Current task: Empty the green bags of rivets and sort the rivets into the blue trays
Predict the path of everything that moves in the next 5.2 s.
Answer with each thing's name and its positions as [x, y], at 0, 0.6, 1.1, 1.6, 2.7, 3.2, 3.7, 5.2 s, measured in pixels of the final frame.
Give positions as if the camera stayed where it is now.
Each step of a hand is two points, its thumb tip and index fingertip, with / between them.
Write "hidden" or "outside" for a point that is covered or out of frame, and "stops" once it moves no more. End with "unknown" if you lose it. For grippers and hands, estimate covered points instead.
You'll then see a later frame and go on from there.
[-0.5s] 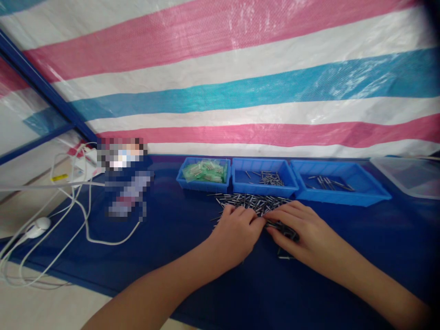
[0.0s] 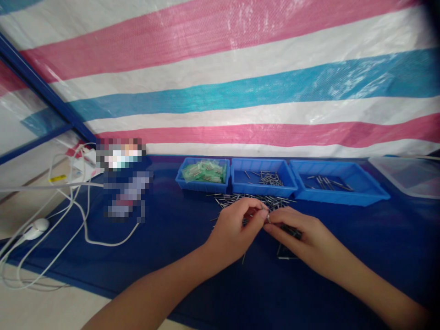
silver rivet: [267, 214] [270, 213] [275, 206] hidden hidden hidden hidden hidden
silver rivet: [285, 258] [285, 258] [285, 258] [285, 258] [273, 216] [289, 184] hidden hidden
left hand: [264, 213]/[267, 213] [268, 214]/[269, 213] [270, 221]/[267, 212] [279, 253]/[276, 232] [279, 226]/[273, 224] [273, 228]/[266, 211] [267, 237]/[262, 234] [273, 219]/[268, 214]
right hand: [267, 227]/[265, 234] [270, 221]/[262, 225] [282, 213]/[281, 216] [333, 176]/[334, 164] [280, 221]/[275, 219] [305, 198]/[301, 198] [313, 190]/[309, 188] [289, 211]/[284, 210]

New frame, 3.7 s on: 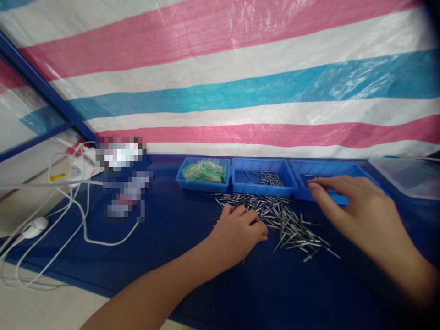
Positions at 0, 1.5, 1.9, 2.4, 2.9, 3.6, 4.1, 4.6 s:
silver rivet: hidden hidden hidden [269, 216] [271, 213] [320, 174] hidden hidden
left hand: [267, 237]/[261, 234] [273, 219]/[268, 215] [266, 235]/[266, 227] [268, 219]/[268, 219] [274, 218]/[270, 213] [272, 233]/[268, 220] [266, 232]/[268, 227] [272, 217]/[269, 213]
right hand: [314, 190]/[310, 189] [290, 211]/[285, 210] [335, 178]/[338, 175] [279, 222]/[272, 214] [276, 219]/[274, 220] [331, 181]/[328, 183] [296, 204]/[292, 202] [275, 223]/[269, 218]

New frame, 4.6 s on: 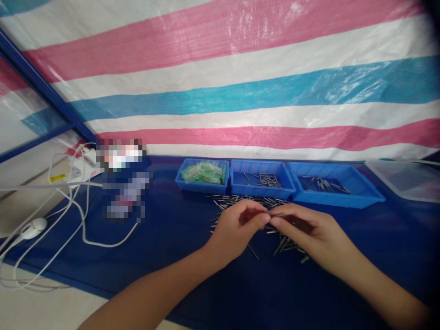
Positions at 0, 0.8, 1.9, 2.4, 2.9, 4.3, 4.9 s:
left hand: [270, 218]/[267, 214] [276, 227]/[276, 224] [262, 232]/[260, 231] [255, 222]/[260, 220] [262, 216]/[271, 211] [263, 213]/[265, 213] [266, 216]/[269, 214]
right hand: [273, 224]/[267, 219] [276, 218]/[276, 219] [305, 193]/[303, 193] [264, 227]/[260, 218] [266, 223]/[259, 220] [267, 222]/[261, 220] [265, 223]/[257, 224]

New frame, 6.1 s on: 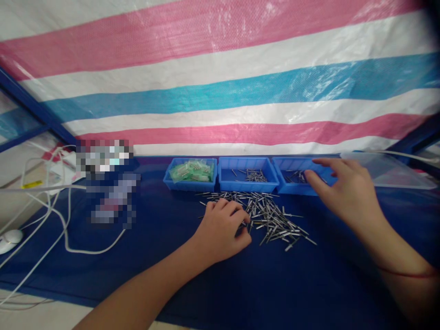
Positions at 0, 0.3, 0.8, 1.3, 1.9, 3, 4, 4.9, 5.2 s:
silver rivet: hidden hidden hidden hidden hidden [256, 208] [254, 205] [266, 190] hidden
left hand: [247, 230]/[249, 224] [255, 230]/[252, 223] [247, 218]/[251, 215] [252, 211]/[250, 208] [256, 217]/[255, 213] [251, 215]/[251, 216] [251, 211]/[253, 205] [257, 221]/[254, 206] [259, 237]/[259, 224]
right hand: [309, 172]/[312, 161] [282, 189]/[281, 177] [259, 215]/[252, 210] [255, 216]/[249, 217] [265, 206]/[263, 207] [266, 211]/[261, 206] [256, 212]/[256, 208] [277, 193]/[275, 193] [315, 172]/[316, 175]

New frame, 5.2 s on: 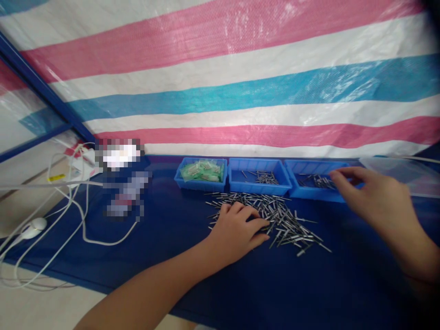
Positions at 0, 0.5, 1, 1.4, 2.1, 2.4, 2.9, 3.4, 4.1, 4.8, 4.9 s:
left hand: [269, 238]/[269, 226] [259, 222]/[261, 218] [258, 211]/[263, 210] [266, 217]/[269, 219] [281, 256]/[281, 236] [278, 250]/[276, 242] [269, 238]/[275, 236] [268, 218]/[268, 210] [269, 218]/[264, 220] [278, 253]/[273, 241] [277, 249]/[271, 242]
right hand: [330, 176]/[331, 179] [296, 197]/[290, 194] [269, 211]/[268, 212] [269, 214]/[267, 216] [345, 175]/[353, 177] [331, 178]/[337, 177] [315, 183]/[316, 183] [271, 215]/[269, 217] [273, 215]/[269, 215] [354, 174]/[354, 181] [346, 173]/[349, 179]

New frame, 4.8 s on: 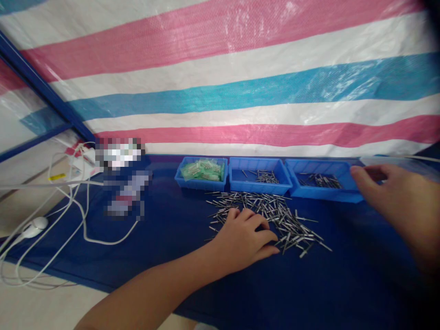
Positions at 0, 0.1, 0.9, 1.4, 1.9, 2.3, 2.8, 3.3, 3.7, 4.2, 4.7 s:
silver rivet: hidden hidden [264, 210] [263, 205] [328, 172] hidden hidden hidden hidden hidden hidden
silver rivet: hidden hidden hidden hidden hidden hidden [269, 222] [265, 212] [269, 213] [259, 208] hidden
left hand: [279, 252]/[274, 240] [278, 248]/[272, 241] [264, 212]/[260, 211] [260, 207]/[261, 207] [286, 252]/[282, 231] [287, 261]/[286, 254] [269, 237]/[269, 235] [260, 212]/[265, 215] [270, 220]/[272, 221] [265, 212]/[260, 210] [276, 245]/[273, 234]
right hand: [356, 173]/[356, 181] [348, 172]/[351, 178] [266, 217]/[262, 221] [270, 213]/[266, 211] [336, 175]/[336, 177] [346, 171]/[348, 171] [275, 224]/[274, 223] [272, 218]/[267, 218] [273, 214]/[270, 215] [273, 215]/[268, 215] [339, 181]/[347, 188]

